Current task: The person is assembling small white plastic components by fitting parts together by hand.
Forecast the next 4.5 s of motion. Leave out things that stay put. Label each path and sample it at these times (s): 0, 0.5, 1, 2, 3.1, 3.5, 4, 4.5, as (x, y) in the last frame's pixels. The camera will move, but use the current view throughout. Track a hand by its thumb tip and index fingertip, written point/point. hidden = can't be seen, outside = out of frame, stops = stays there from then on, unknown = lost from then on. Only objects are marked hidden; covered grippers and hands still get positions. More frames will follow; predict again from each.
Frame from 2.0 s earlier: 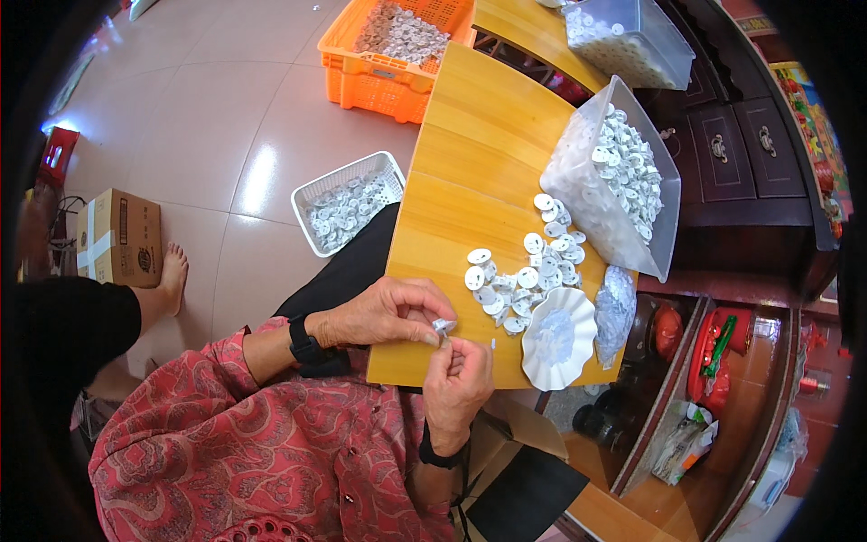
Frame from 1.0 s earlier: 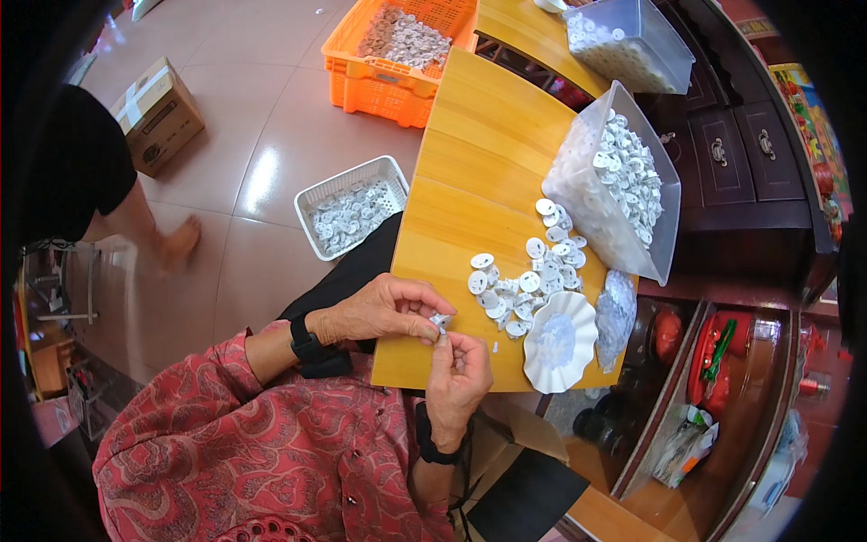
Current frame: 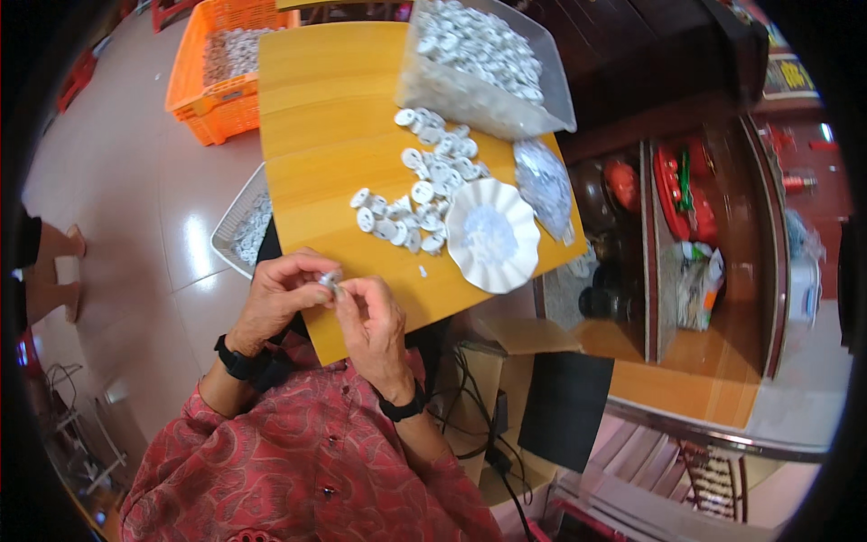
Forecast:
white round plastic component: (329, 280) (307, 289) (224, 234) hidden hidden hidden hidden hidden
white round plastic component: (364, 218) (364, 218) (364, 218) (385, 232) (368, 277) (361, 276) (370, 282) hidden
tiny white plastic insert: (423, 271) (423, 271) (423, 271) (423, 271) (414, 314) (408, 309) (400, 302) (394, 296)
left hand: (328, 294)/(334, 270) (303, 302)/(309, 278) (216, 229)/(222, 220) (365, 252)/(382, 228) (370, 278)/(370, 269) (359, 277)/(370, 265) (361, 288)/(376, 274) (378, 299)/(381, 287)
right hand: (341, 294)/(345, 291) (317, 301)/(322, 298) (298, 311)/(306, 311) (403, 300)/(408, 300) (423, 330)/(422, 317) (418, 326)/(421, 324) (404, 307)/(404, 303) (396, 299)/(399, 293)

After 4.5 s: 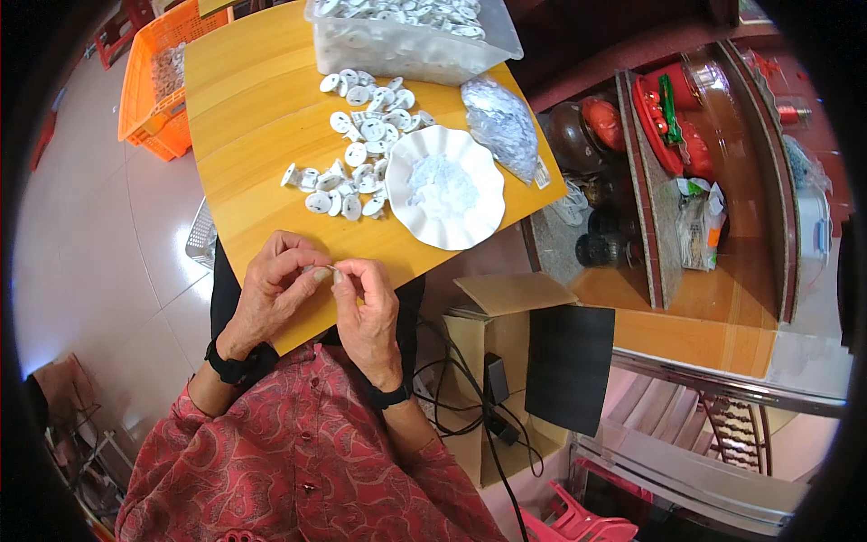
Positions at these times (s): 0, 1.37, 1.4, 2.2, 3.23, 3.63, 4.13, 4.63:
white round plastic component: hidden (306, 242) (304, 243) (306, 262) (305, 272) (301, 274) (298, 274) (304, 278)
tiny white plastic insert: (333, 271) (305, 277) (303, 276) (310, 273) (310, 273) (310, 273) (306, 271) hidden
left hand: (322, 277)/(323, 264) (294, 243)/(307, 226) (290, 242)/(303, 224) (295, 272)/(311, 245) (304, 290)/(311, 255) (305, 294)/(311, 267) stops
right hand: (342, 274)/(344, 267) (316, 279)/(315, 269) (315, 279)/(313, 268) (325, 279)/(337, 257) unknown

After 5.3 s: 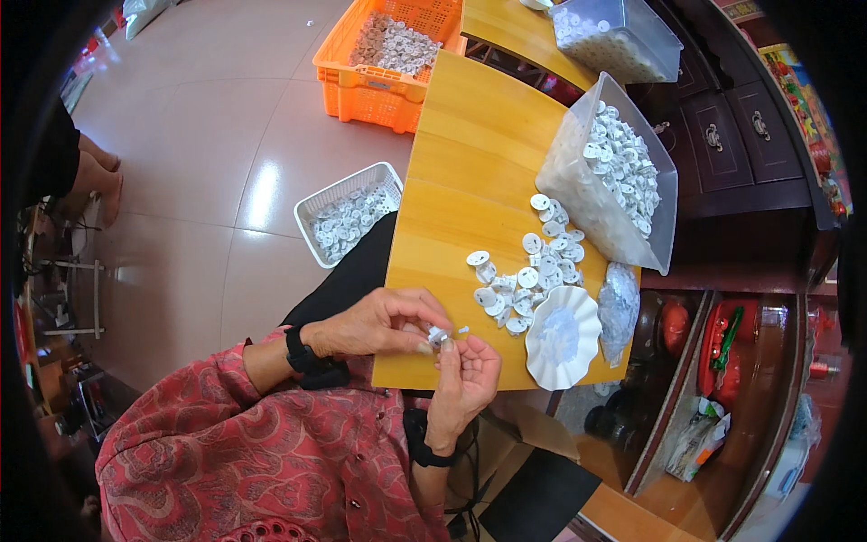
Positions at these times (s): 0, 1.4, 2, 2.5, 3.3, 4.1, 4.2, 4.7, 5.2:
white round plastic component: (477, 259) (485, 272) (456, 301) (446, 322) (442, 321) (444, 332) (443, 333) (451, 341) (454, 345)
tiny white plastic insert: (463, 331) hidden hidden hidden (450, 340) (453, 346) (453, 346) (457, 347) (460, 348)
left hand: (427, 347)/(446, 326) (465, 272)/(488, 256) (447, 311)/(461, 293) (436, 325)/(452, 308) (431, 321)/(447, 304) (434, 334)/(448, 317) (434, 334)/(448, 318) (441, 345)/(455, 328) (443, 350)/(460, 330)
right hand: (452, 345)/(471, 338) (438, 391)/(443, 379) (460, 359)/(460, 356) (455, 348)/(459, 337) (457, 348)/(461, 340) (457, 351)/(463, 339) (457, 351)/(463, 338) (469, 355)/(476, 341) (462, 357)/(468, 349)

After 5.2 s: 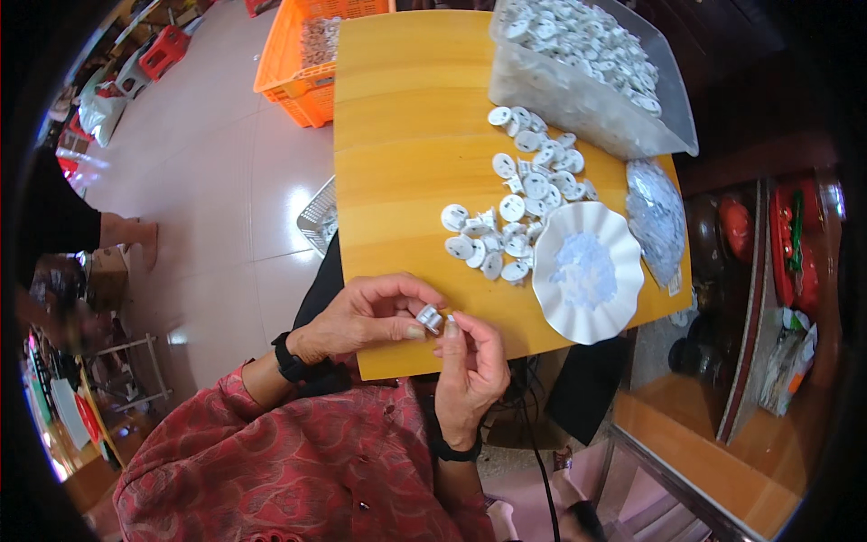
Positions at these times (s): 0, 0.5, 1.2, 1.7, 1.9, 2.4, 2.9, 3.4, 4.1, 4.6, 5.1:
white round plastic component: (429, 318) (428, 310) (425, 312) (424, 306) (427, 306) (427, 312) (418, 308) (384, 276) hidden hidden hidden
tiny white plastic insert: (450, 318) (450, 321) (445, 319) (433, 320) (432, 319) (433, 321) (428, 318) hidden hidden hidden hidden
left hand: (419, 326)/(439, 298) (412, 317)/(434, 291) (411, 314)/(432, 293) (401, 303)/(422, 294) (405, 310)/(429, 291) (413, 322)/(434, 300) (406, 322)/(425, 297) (372, 287)/(387, 262) (304, 210)/(311, 211) (319, 271)/(322, 273) (362, 376)/(380, 359)
right hand: (454, 329)/(460, 318) (453, 331)/(469, 312) (449, 328)/(465, 314) (436, 328)/(458, 312) (436, 325)/(456, 309) (435, 326)/(452, 309) (431, 327)/(449, 308) (436, 343)/(453, 334) (493, 421)/(494, 418) (491, 408)/(500, 405) (483, 405)/(493, 403)

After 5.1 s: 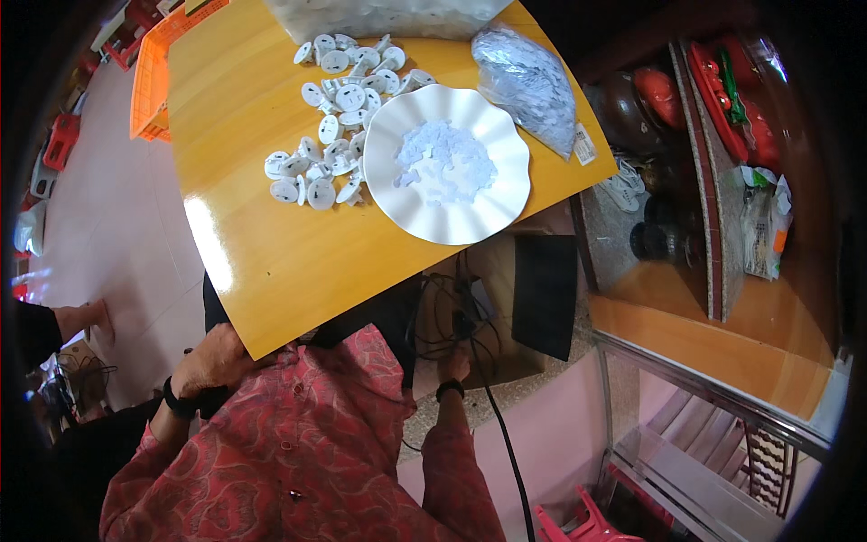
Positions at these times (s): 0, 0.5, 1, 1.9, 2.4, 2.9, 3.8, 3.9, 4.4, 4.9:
open cardboard box with cables: (488, 312) (480, 332) (488, 337) (500, 344) (506, 342) (501, 332) (507, 332) (491, 321) (499, 326) (484, 320)
left hand: (274, 358)/(285, 336) (265, 380)/(280, 347) (340, 400)/(381, 376) (438, 356)/(432, 355) (458, 336)/(449, 320) (450, 321)/(439, 302) (421, 351)/(430, 332) (411, 351)/(416, 332) (419, 353)/(425, 340) (424, 340)/(429, 325)
right hand: (446, 352)/(455, 346) (435, 380)/(440, 374) (436, 388)/(441, 381) (429, 386)/(437, 384) (434, 391)/(438, 387) (432, 385)/(437, 383) (468, 339)/(483, 338) (445, 333)/(467, 321) (455, 344)/(465, 337) (422, 354)/(423, 351)

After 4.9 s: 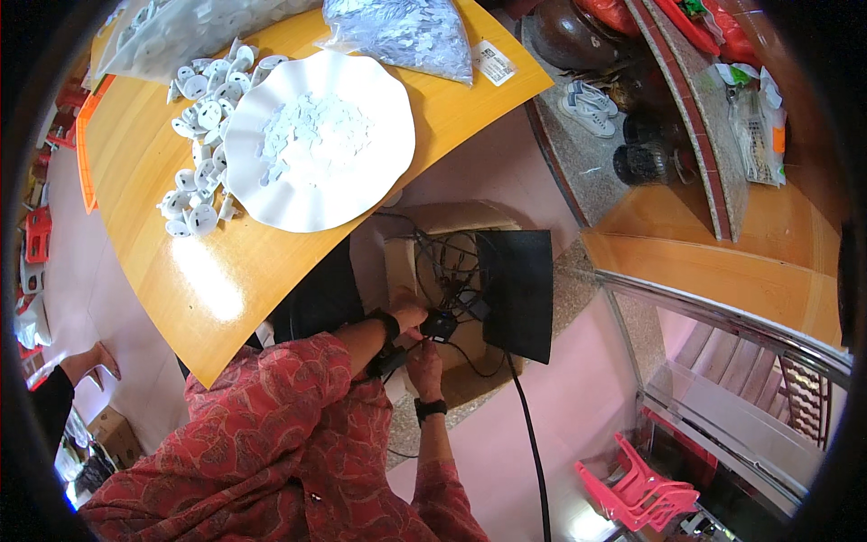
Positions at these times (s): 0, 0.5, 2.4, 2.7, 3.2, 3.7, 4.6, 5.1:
open cardboard box with cables: (458, 301) (471, 320) hidden hidden (491, 320) (475, 334) stops
left hand: (423, 327)/(426, 311) (421, 305)/(428, 286) (279, 501)/(298, 447) (221, 343)/(238, 310) (256, 337)/(266, 312) (293, 346)/(303, 323) (297, 343)/(309, 318) (303, 351)/(312, 322)
right hand: (414, 343)/(417, 341) (427, 372)/(431, 370) (342, 291)/(345, 282) (344, 308)/(345, 298) (411, 347)/(416, 336) (421, 385)/(432, 373) (424, 389)/(434, 380) (426, 382)/(434, 380)

